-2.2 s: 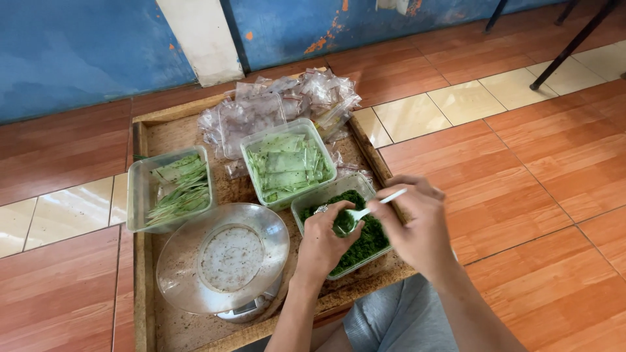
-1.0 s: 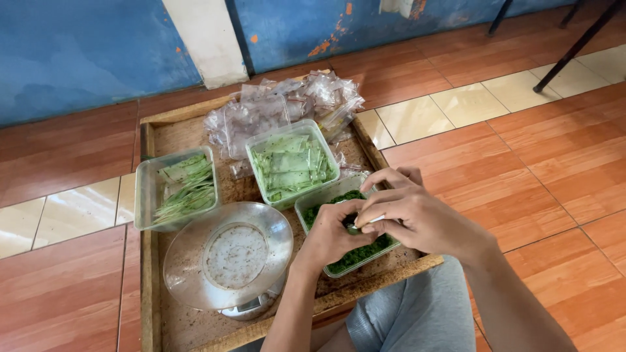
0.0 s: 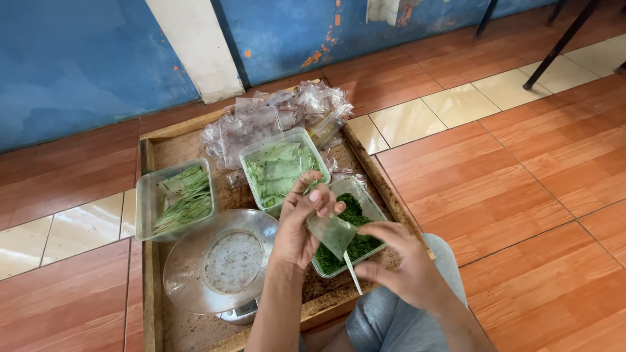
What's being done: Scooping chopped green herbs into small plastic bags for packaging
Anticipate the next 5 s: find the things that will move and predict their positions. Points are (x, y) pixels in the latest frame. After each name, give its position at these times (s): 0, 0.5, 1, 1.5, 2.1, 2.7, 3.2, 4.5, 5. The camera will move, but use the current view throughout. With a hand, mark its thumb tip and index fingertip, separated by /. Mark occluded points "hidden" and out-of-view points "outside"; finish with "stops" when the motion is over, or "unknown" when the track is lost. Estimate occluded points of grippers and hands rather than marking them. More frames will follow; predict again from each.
white plastic spoon: (349, 266) (349, 266) (349, 266) (349, 266) (349, 266) (349, 266) (358, 237) (399, 194) (372, 220)
small clear zip bag: (331, 231) (337, 227) (334, 244) (343, 253) (339, 254) (283, 270) (290, 267) (337, 236) (348, 232)
left hand: (321, 196)/(319, 177) (279, 207)/(322, 181) (323, 283)/(316, 264) (327, 287)/(317, 270) (328, 286)/(311, 258) (312, 259)/(303, 253) (318, 252)/(316, 259) (356, 241)/(343, 237) (368, 234)/(356, 226)
right hand: (355, 271)/(355, 233) (365, 260)/(365, 247) (342, 282)/(339, 256) (338, 284)/(338, 267) (335, 285)/(338, 264) (369, 270)/(360, 254) (371, 238)/(368, 232) (434, 179)/(432, 183) (379, 214)/(376, 218)

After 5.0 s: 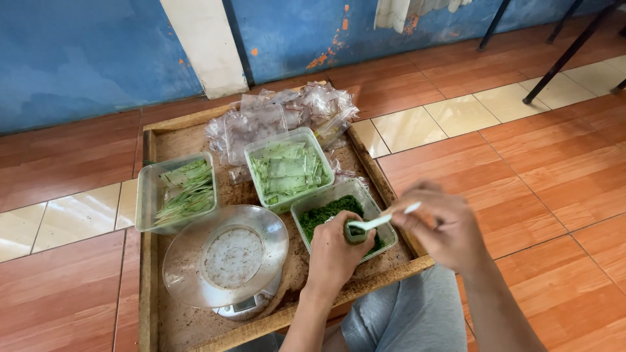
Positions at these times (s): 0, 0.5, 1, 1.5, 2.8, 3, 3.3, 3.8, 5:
white plastic spoon: (381, 220) (359, 246) (384, 238) (377, 231) (318, 256) stops
small clear zip bag: (354, 232) (351, 239) (350, 239) (329, 251) (326, 282) (322, 286) (329, 279) (238, 257) (234, 286)
left hand: (374, 235)/(362, 227) (367, 237)/(365, 231) (370, 240)/(356, 221) (346, 236)/(335, 228) (331, 314)/(322, 287) (322, 307)/(320, 296) (333, 316)/(311, 272) (251, 263)/(239, 237) (339, 228)/(352, 223)
right hand: (389, 214)/(386, 218) (354, 248)/(354, 242) (402, 227)/(400, 223) (397, 233)/(390, 233) (345, 302)/(343, 280) (339, 310)/(333, 287) (350, 308)/(352, 287) (378, 292)/(376, 273) (352, 280)/(348, 239)

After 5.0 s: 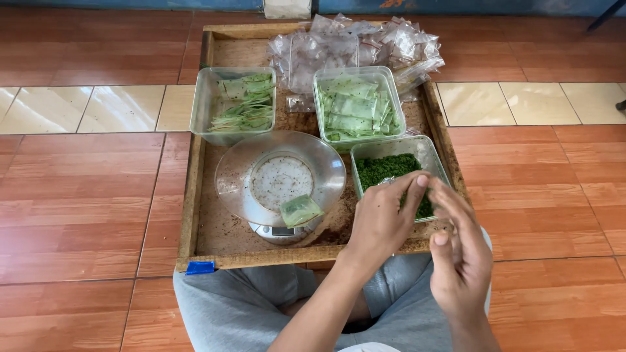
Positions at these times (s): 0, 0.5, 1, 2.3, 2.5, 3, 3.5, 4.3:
small clear zip bag: (300, 210) (300, 210) (297, 210) hidden hidden (227, 87) stops
left hand: (425, 180)/(434, 181) (425, 185)/(428, 177) (422, 203)/(427, 163) (422, 195)/(421, 176) (424, 197)/(423, 177) (417, 205)/(420, 182) (425, 181)/(424, 168) (424, 180)/(420, 169)
right hand: (439, 236)/(437, 195) (439, 208)/(447, 168) (305, 246)/(299, 221) (227, 98)/(232, 106) (226, 97)/(232, 113) (224, 119)/(220, 109) (409, 132)/(410, 117) (380, 102)/(374, 98)

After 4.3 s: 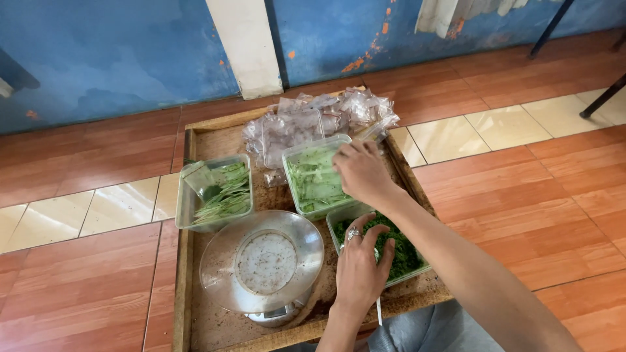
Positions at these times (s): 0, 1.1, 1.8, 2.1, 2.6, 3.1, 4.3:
white plastic spoon: (378, 298) (378, 298) (378, 298) (378, 298) (404, 260) (405, 255) (379, 260)
small clear zip bag: hidden outside outside outside (346, 348) (347, 340) (351, 345)
left hand: (391, 240)/(386, 230) outside/(389, 315) outside/(367, 341) outside/(362, 351) (380, 341)/(353, 308) (378, 332)/(357, 301) (383, 339)/(361, 307)
right hand: (341, 170)/(336, 167) (388, 340)/outside outside (389, 330)/(390, 309) (432, 261)/(426, 259) (421, 254)/(419, 254) (391, 261)/(384, 263)

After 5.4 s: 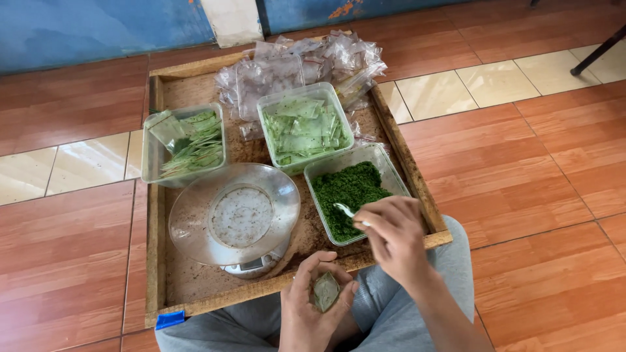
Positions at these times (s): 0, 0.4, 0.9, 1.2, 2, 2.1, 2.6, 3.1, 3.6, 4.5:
white plastic spoon: (352, 215) (350, 212) (379, 199) (379, 196) (375, 204) (384, 201) (400, 198) (427, 186) (395, 222) (433, 202)
small clear zip bag: (326, 291) (325, 291) (324, 291) (329, 288) (320, 283) (318, 283) (334, 274) (359, 221) (373, 217) (357, 234)
left hand: (356, 285)/(336, 256) (356, 284)/(336, 254) (357, 284)/(335, 256) (362, 282)/(340, 253) (355, 277)/(329, 248) (353, 276)/(327, 247) (366, 268)/(338, 230) (382, 223)/(344, 168) (392, 230)/(371, 168) (392, 245)/(362, 181)
right hand: (365, 218)/(358, 218) (361, 214)/(355, 217) (398, 196)/(393, 197) (394, 190)/(391, 191) (392, 199)/(387, 199) (408, 197)/(404, 193) (433, 190)/(428, 196) (465, 164)/(462, 159) (392, 227)/(387, 227) (469, 202)/(455, 195)

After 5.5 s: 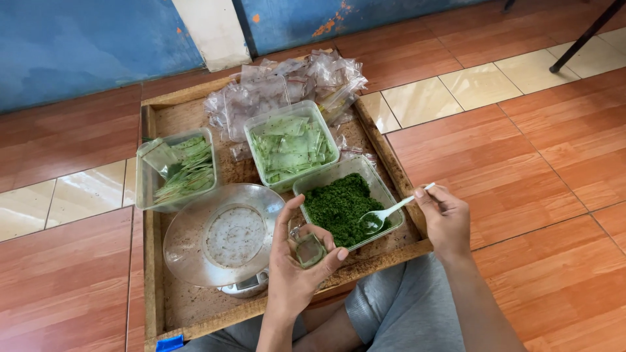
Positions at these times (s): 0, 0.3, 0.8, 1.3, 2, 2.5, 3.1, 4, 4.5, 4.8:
white plastic spoon: (395, 207) (378, 213) (392, 209) (399, 194) (384, 253) (387, 255) (407, 188) (378, 209) (390, 202) (396, 193)
small clear zip bag: (309, 250) (310, 250) (311, 246) (340, 234) (358, 255) (362, 268) (318, 229) (303, 235) (308, 227) (321, 230)
left hand: (343, 250)/(303, 197) (343, 248)/(304, 198) (342, 240)/(302, 196) (366, 237)/(322, 180) (393, 277)/(369, 193) (395, 298)/(385, 197) (348, 227)/(331, 191) (333, 232)/(309, 187) (341, 228)/(316, 189) (350, 234)/(327, 189)
right hand: (417, 191)/(416, 205) (395, 200)/(389, 202) (417, 190)/(414, 190) (431, 171)/(431, 168) (398, 255)/(386, 255) (401, 251)/(390, 250) (429, 182)/(421, 182) (393, 197)/(388, 202) (412, 189)/(410, 186) (425, 180)/(426, 175)

